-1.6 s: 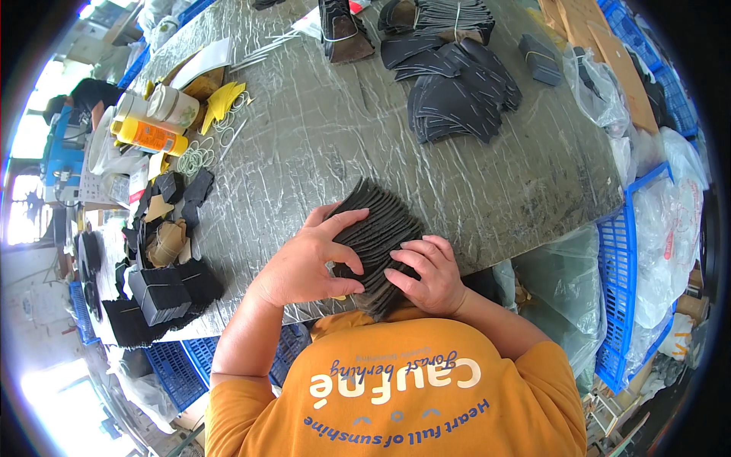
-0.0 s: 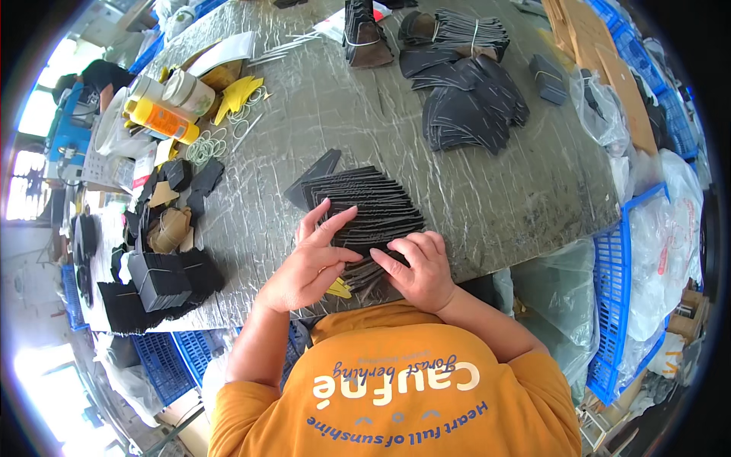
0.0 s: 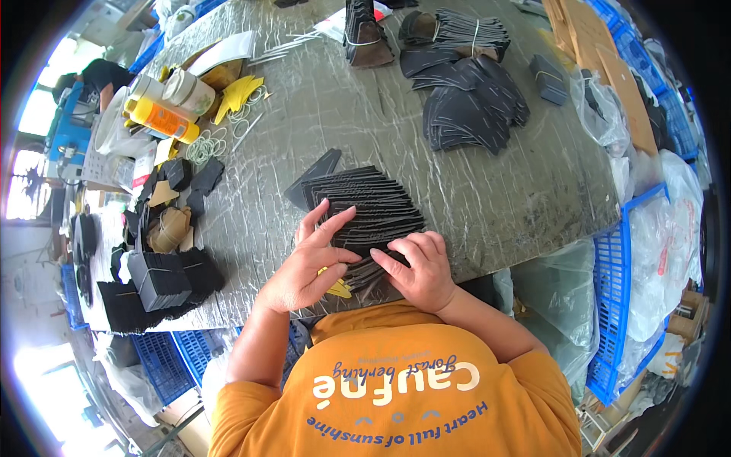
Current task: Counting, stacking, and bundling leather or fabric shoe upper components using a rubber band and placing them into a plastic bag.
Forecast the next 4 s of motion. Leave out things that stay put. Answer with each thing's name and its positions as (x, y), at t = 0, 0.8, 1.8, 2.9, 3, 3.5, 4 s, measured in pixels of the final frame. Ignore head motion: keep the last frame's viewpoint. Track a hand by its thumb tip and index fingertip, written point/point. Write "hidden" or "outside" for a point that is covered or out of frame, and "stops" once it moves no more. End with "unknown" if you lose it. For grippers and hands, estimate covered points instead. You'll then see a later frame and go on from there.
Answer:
left hand: (340, 277)/(356, 264) (344, 283)/(353, 267) (349, 285)/(357, 270) (348, 280)/(354, 267) (358, 295)/(358, 265) (373, 328)/(369, 278) (342, 268)/(342, 240)
right hand: (390, 268)/(373, 255) (392, 276)/(373, 266) (392, 279)/(373, 269) (394, 281)/(375, 276) (394, 281)/(376, 273) (385, 274)/(385, 210) (469, 142)/(479, 107)

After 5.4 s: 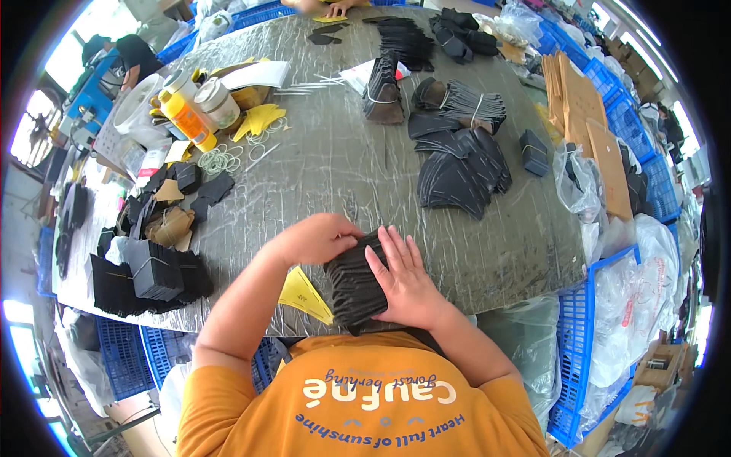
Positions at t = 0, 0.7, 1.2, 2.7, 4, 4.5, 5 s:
stack of black shoe upper pieces: (359, 286) (347, 270) (349, 250) hidden hidden (381, 219) (402, 219)
white rubber band: hidden hidden hidden hidden (344, 210) (361, 235) (362, 224)
left hand: (350, 245)/(358, 241) (289, 241)/(286, 241) (329, 315)/(337, 305) (223, 156)/(225, 153) (305, 190)/(321, 172) (324, 272)/(339, 258) (312, 195)/(313, 192)
right hand: (373, 312)/(365, 250) (365, 304)/(348, 237) (374, 301)/(348, 217) unknown

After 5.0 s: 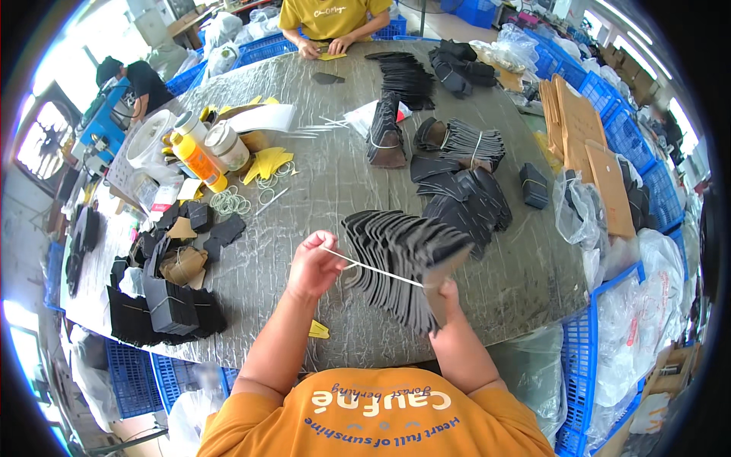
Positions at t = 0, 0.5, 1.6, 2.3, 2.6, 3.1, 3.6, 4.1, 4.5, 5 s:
stack of black shoe upper pieces: (404, 263) (386, 306) (375, 280) (376, 247) (382, 236) (381, 232) (408, 233) (537, 252) (521, 271) (512, 287)
white rubber band: (368, 267) (362, 248) (367, 272) (371, 252) (379, 233) (378, 229) (411, 235) (541, 242) (520, 262) (512, 280)
left hand: (320, 241)/(321, 238) (357, 257)/(352, 262) (341, 267)/(357, 250) (345, 273)/(346, 265) (354, 244)/(348, 234) (356, 242)/(352, 229) (351, 246)/(346, 231) (401, 279)/(404, 263) (497, 259)/(498, 244) (496, 264)/(496, 259)
right hand: (426, 287)/(403, 258) (396, 353)/(370, 287) (385, 301)/(382, 255) (367, 269)/(398, 208) (365, 254)/(404, 201) (366, 241)/(409, 197) (412, 240)/(406, 214) (562, 262)/(545, 241) (548, 281)/(528, 251) (534, 294)/(521, 268)

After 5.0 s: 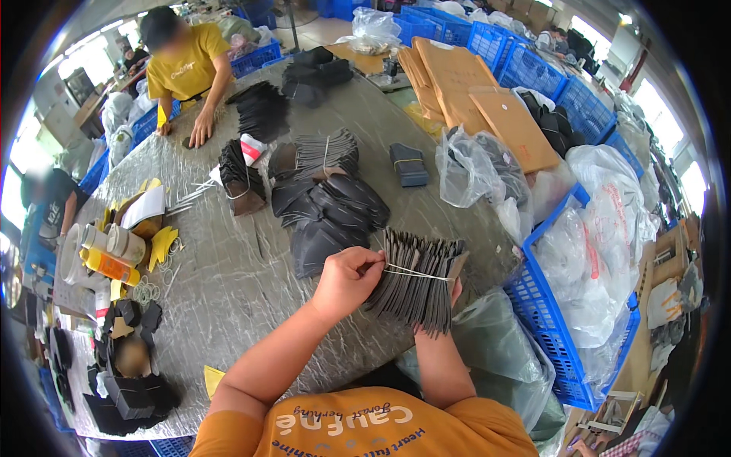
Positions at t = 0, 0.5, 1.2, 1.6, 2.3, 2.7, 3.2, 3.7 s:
stack of black shoe upper pieces: (417, 280) (425, 287) (447, 274) (508, 224) (548, 287) (473, 290) (455, 293) (491, 280)
white rubber band: (413, 273) (416, 294) (442, 285) (509, 210) (554, 276) (476, 283) (455, 288) (492, 279)
translucent white plastic bag: (512, 217) (512, 217) (512, 217) (482, 236) (420, 273) (383, 236) (387, 243) (383, 227)
left hand: (380, 267)/(379, 262) (385, 269)/(384, 266) (381, 298)/(383, 302) (379, 303)/(383, 306) (384, 234)/(395, 246) (341, 227)/(360, 233) (347, 223)/(368, 228) (264, 262)/(263, 258)
right hand: (453, 274)/(426, 253) (451, 303)/(422, 267) (470, 289)/(467, 239) (526, 220)/(514, 214) (563, 287)/(549, 253) (507, 276)/(470, 251) (493, 290)/(461, 256) (529, 302)/(498, 240)

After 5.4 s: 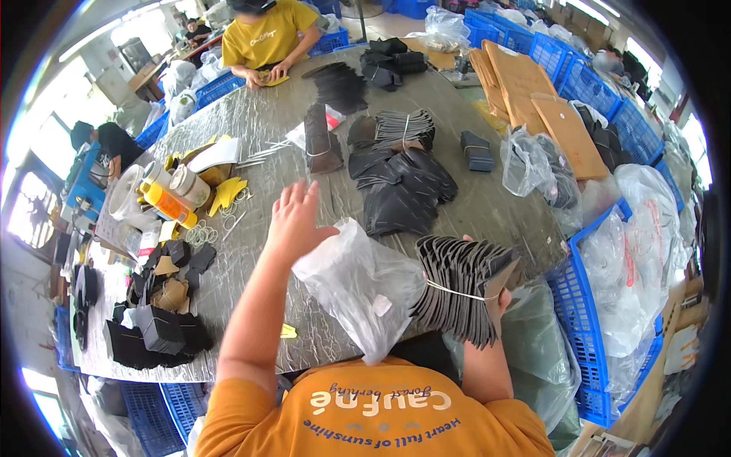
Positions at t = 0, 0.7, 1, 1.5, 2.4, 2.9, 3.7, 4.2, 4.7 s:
stack of black shoe upper pieces: (464, 288) (470, 292) (437, 293) (403, 287) (410, 274) (387, 286) (384, 255) (420, 227) (535, 177)
white rubber band: (457, 292) (465, 296) (432, 305) (399, 286) (408, 267) (385, 288) hidden hidden hidden
translucent white plastic bag: (360, 286) (326, 228) (330, 237) (318, 237) (336, 229) (343, 227) (373, 212) (413, 220) (515, 203)
left hand: (337, 253)/(335, 240) (344, 273)/(345, 258) (336, 267)/(322, 260) (291, 259)/(290, 261) (303, 283)/(306, 275) (347, 248)/(347, 239) (330, 276)/(335, 262) (378, 306)/(387, 290) (466, 293)/(476, 270)
right hand: (501, 294)/(460, 241) (511, 293)/(476, 249) (475, 282)/(432, 247) (428, 273)/(399, 267) (441, 261)/(408, 250) (418, 273)/(389, 258) (400, 245)/(389, 221) (438, 219)/(415, 205) (521, 172)/(527, 161)

